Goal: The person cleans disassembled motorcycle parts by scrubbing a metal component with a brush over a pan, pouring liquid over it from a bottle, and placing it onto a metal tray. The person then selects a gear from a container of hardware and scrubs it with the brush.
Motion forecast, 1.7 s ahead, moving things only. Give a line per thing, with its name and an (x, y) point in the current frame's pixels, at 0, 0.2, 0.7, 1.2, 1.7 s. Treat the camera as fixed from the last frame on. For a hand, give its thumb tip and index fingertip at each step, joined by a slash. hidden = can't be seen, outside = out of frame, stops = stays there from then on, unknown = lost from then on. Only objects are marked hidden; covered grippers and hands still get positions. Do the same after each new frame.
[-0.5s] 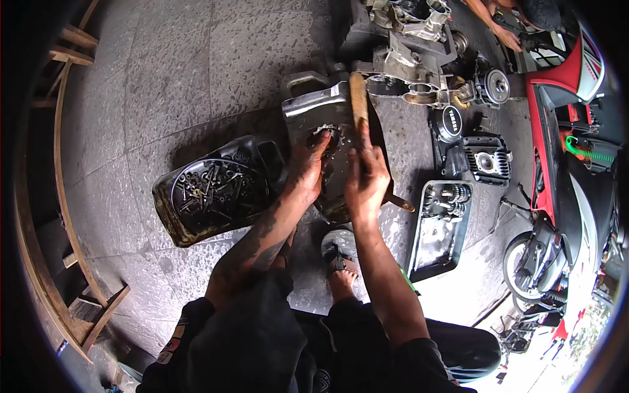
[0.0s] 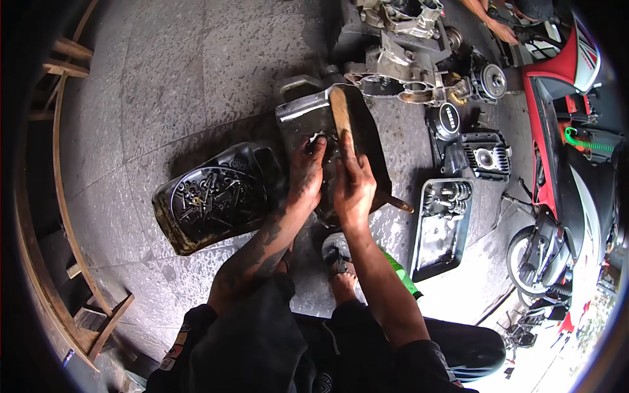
wooden-handled wire brush: (343, 128) (349, 132) (358, 134) (352, 138) (345, 136)
small metal sprocket gear: (316, 145) (319, 146) (313, 141) (313, 130) (315, 140)
left hand: (325, 138)/(326, 134) (321, 142)/(320, 137) (313, 132)/(316, 129) (309, 121)/(309, 115) (314, 131)/(311, 124)
right hand: (345, 164)/(350, 135) (348, 167)/(354, 139) (353, 172)/(363, 142) (348, 176)/(358, 146) (343, 175)/(352, 145)

